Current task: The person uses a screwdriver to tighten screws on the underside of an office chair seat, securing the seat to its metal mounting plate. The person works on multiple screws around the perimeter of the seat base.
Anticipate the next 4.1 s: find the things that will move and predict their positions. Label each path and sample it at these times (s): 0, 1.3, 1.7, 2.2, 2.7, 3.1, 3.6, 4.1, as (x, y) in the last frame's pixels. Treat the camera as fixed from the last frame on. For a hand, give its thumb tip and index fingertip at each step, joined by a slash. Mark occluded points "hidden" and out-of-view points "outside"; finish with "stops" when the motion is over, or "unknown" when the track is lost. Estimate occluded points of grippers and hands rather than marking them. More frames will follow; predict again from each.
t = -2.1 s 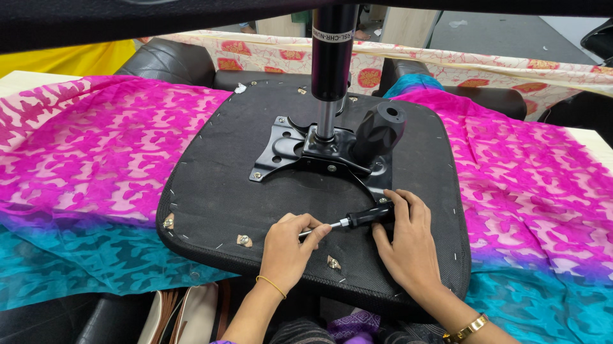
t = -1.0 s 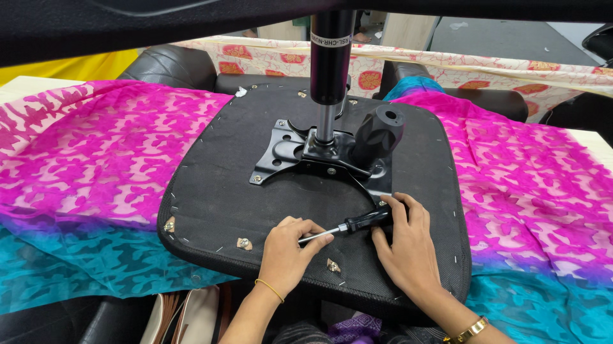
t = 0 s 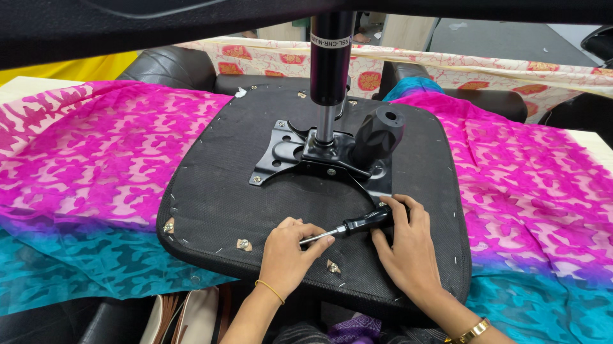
black-handled screwdriver: (351, 227) (391, 185) (391, 182) (394, 200) (392, 201) stops
left hand: (333, 238)/(325, 234) (274, 198)/(279, 187) (315, 218)/(295, 192) (316, 221)/(304, 198) (315, 222)/(307, 202) stops
right hand: (375, 232)/(384, 197) (382, 214)/(399, 207) (387, 213)/(398, 214) (383, 220)/(390, 229) (381, 220)/(390, 234) (380, 220)/(389, 237) stops

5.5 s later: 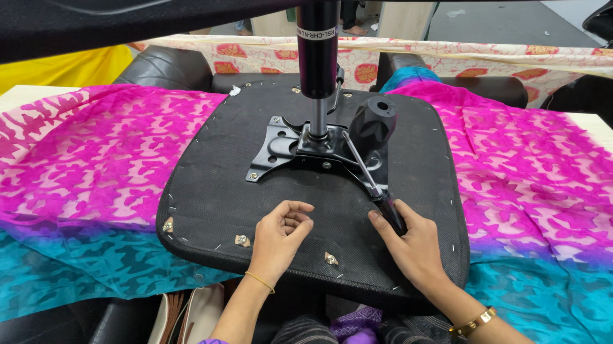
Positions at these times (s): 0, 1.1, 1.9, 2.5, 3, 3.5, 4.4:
black-handled screwdriver: (376, 194) (398, 185) (363, 202) (366, 211) (370, 203) (346, 206) (345, 209)
left hand: (310, 223)/(312, 212) (331, 236)/(328, 220) (346, 261)/(325, 234) (350, 259)/(303, 179) (344, 256)/(334, 238) (342, 262)/(343, 249) (354, 266)/(346, 257)
right hand: (372, 214)/(388, 226) (390, 210)/(396, 201) (377, 231)/(379, 210) (389, 239)/(396, 211) (377, 202)/(408, 137) (346, 199)/(365, 134) (337, 209)/(345, 151)

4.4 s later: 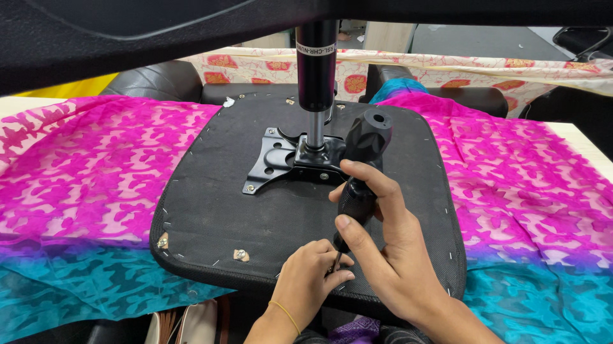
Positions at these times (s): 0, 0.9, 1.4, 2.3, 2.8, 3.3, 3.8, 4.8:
black-handled screwdriver: (347, 220) (347, 234) (335, 237) (329, 251) (325, 253) (337, 233) stops
left hand: (354, 277)/(346, 267) (353, 271)/(340, 268) (352, 271)/(343, 267) (350, 272)/(338, 265) (347, 269)/(342, 250) (351, 273)/(345, 268) (352, 272)/(338, 266) (339, 266)/(340, 268)
right hand: (342, 221)/(349, 164) (341, 221)/(344, 200) (349, 191)/(328, 219) (307, 196)/(320, 253) (312, 224)/(302, 253) (359, 168)/(327, 196) (345, 199)/(326, 201) (360, 195)/(326, 196)

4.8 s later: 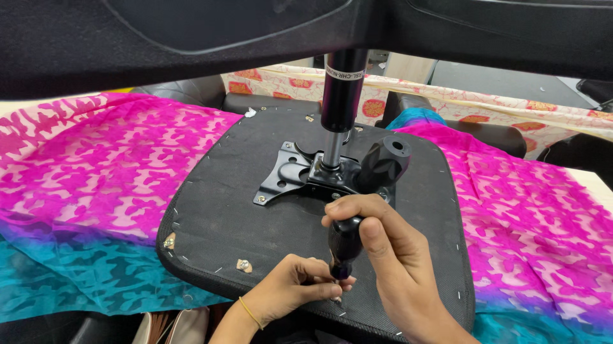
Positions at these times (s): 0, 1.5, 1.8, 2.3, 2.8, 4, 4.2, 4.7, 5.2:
black-handled screwdriver: (343, 254) (352, 260) (350, 256) (350, 258) (355, 253) (352, 257) (348, 258) (354, 257) (354, 258)
left hand: (339, 291)/(340, 293) (337, 292)/(337, 285) (337, 293)/(338, 282) (344, 295)/(332, 284) (347, 290)/(343, 282) (342, 299)/(339, 291) stops
right hand: (371, 224)/(336, 220) (366, 240)/(339, 217) (389, 227)/(353, 218) (385, 227)/(353, 211) (389, 220)/(359, 204) (379, 242)/(373, 210) (361, 237)/(358, 215) (361, 232)/(366, 216) (364, 239)/(368, 219)

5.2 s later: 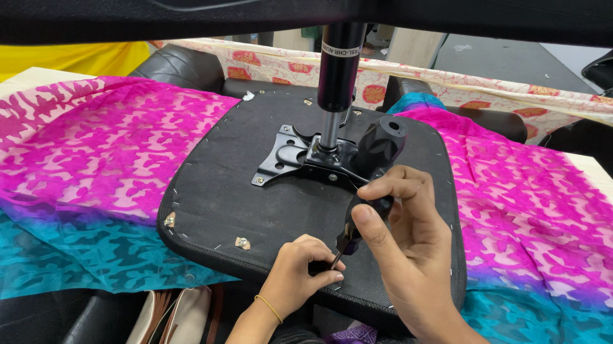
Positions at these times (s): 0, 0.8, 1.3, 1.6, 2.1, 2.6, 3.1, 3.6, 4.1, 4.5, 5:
left hand: (343, 279)/(339, 270) (343, 278)/(341, 270) (342, 279)/(339, 272) (341, 282)/(339, 272) (341, 279)/(338, 271) (344, 276)/(343, 268) (347, 278)/(338, 267) (344, 278)/(334, 268) (341, 276)/(337, 264) (342, 277)/(327, 265) (347, 272)/(328, 265)
right hand: (360, 211)/(365, 191) (355, 226)/(363, 198) (345, 226)/(353, 199) (364, 219)/(362, 190) (359, 224)/(355, 205) (347, 217)/(363, 201) (369, 213)/(399, 195) (355, 222)/(367, 199) (392, 211)/(371, 184) (370, 219)/(367, 184) (385, 210)/(353, 186)

